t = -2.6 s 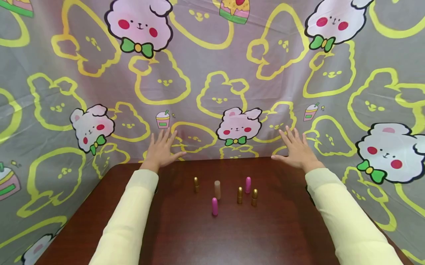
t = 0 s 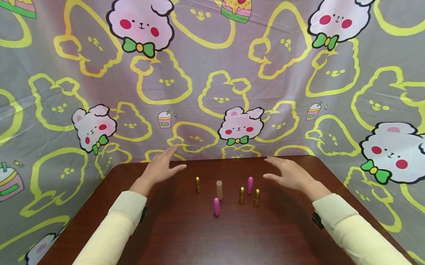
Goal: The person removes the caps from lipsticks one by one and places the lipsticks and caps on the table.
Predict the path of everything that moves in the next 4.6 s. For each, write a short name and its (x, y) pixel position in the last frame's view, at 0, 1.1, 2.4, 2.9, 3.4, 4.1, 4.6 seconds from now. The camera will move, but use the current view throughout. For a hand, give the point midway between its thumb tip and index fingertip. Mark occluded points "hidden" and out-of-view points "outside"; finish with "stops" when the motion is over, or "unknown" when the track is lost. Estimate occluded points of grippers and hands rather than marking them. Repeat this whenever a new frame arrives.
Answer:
gold lipstick: (256, 201) (256, 201) (254, 201) (250, 188) (240, 174) (233, 162) (227, 156)
gold lipstick cap: (257, 194) (257, 194) (255, 193) (254, 182) (249, 169) (244, 158) (240, 154)
left hand: (181, 156) (188, 174) (198, 176) (199, 173) (202, 167) (207, 161) (211, 159)
right hand: (266, 168) (257, 193) (255, 197) (251, 187) (245, 173) (240, 160) (236, 156)

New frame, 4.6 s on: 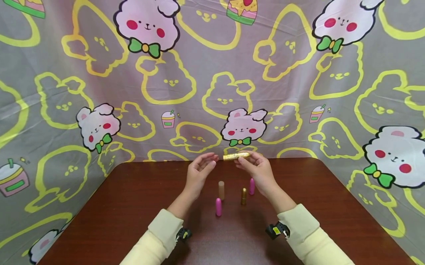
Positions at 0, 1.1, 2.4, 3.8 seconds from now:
gold lipstick: (230, 157) (222, 157) (222, 158) (205, 157)
gold lipstick cap: (243, 155) (235, 155) (235, 156) (259, 153)
left hand: (214, 159) (222, 157) (222, 158) (202, 158)
right hand: (239, 156) (231, 156) (231, 158) (255, 154)

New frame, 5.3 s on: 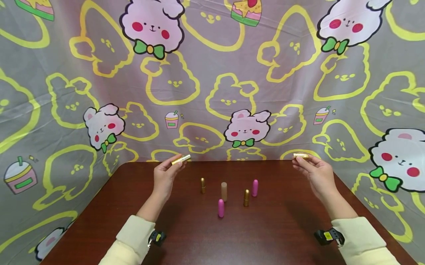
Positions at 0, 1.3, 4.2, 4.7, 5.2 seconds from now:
gold lipstick: (181, 160) (160, 168) (118, 194) stops
gold lipstick cap: (300, 155) (321, 162) hidden hidden hidden
left hand: (181, 159) (160, 167) (117, 196) stops
right hand: (297, 157) (318, 163) unknown

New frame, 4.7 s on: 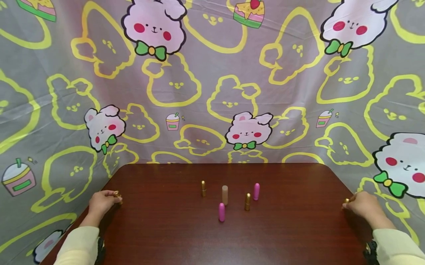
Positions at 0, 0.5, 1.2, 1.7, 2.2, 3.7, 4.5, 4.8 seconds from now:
pink lipstick: (256, 194) (256, 194) (256, 194) (256, 194) (256, 195) (256, 174) (254, 162) (251, 158)
pink lipstick cap: (257, 188) (257, 188) (257, 188) (257, 188) (257, 187) (264, 168) (266, 158) (264, 155)
left hand: (116, 198) (115, 199) (116, 199) (116, 199) (116, 199) (116, 196) (127, 170) (144, 161)

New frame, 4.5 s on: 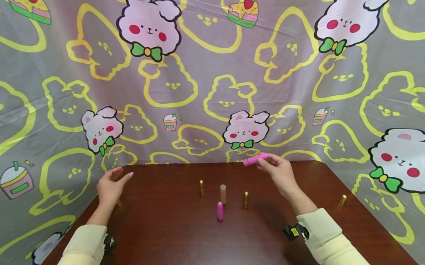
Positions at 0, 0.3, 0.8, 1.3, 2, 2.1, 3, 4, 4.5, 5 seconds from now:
pink lipstick: (251, 160) (248, 157) (241, 152) (237, 152) (229, 150) (229, 150) (221, 153) (220, 154) (216, 153) (207, 154)
pink lipstick cap: (262, 157) (260, 154) (254, 151) (249, 151) (243, 150) (241, 150) (234, 152) (232, 154) (237, 150) (248, 149)
left hand: (125, 171) (142, 162) (166, 158) (187, 157) (207, 154) (210, 154) (218, 154) (218, 155) (213, 154) (203, 154)
right hand: (259, 158) (257, 154) (251, 151) (247, 151) (241, 150) (239, 150) (231, 153) (229, 153) (235, 151) (246, 148)

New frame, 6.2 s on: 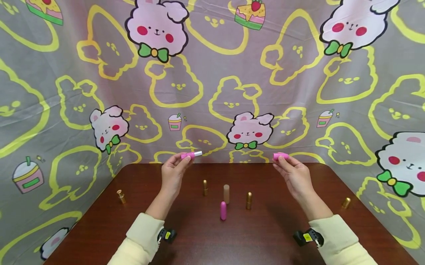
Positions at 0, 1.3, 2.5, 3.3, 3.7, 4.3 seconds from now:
pink lipstick: (191, 155) (168, 166) (159, 172) (153, 174) (149, 175) (148, 178)
pink lipstick cap: (281, 156) (317, 164) (323, 177) (326, 190) (325, 192) (326, 195)
left hand: (188, 156) (167, 164) (159, 172) (154, 175) (149, 177) (147, 181)
right hand: (278, 156) (315, 163) (322, 182) (329, 194) (327, 197) (328, 200)

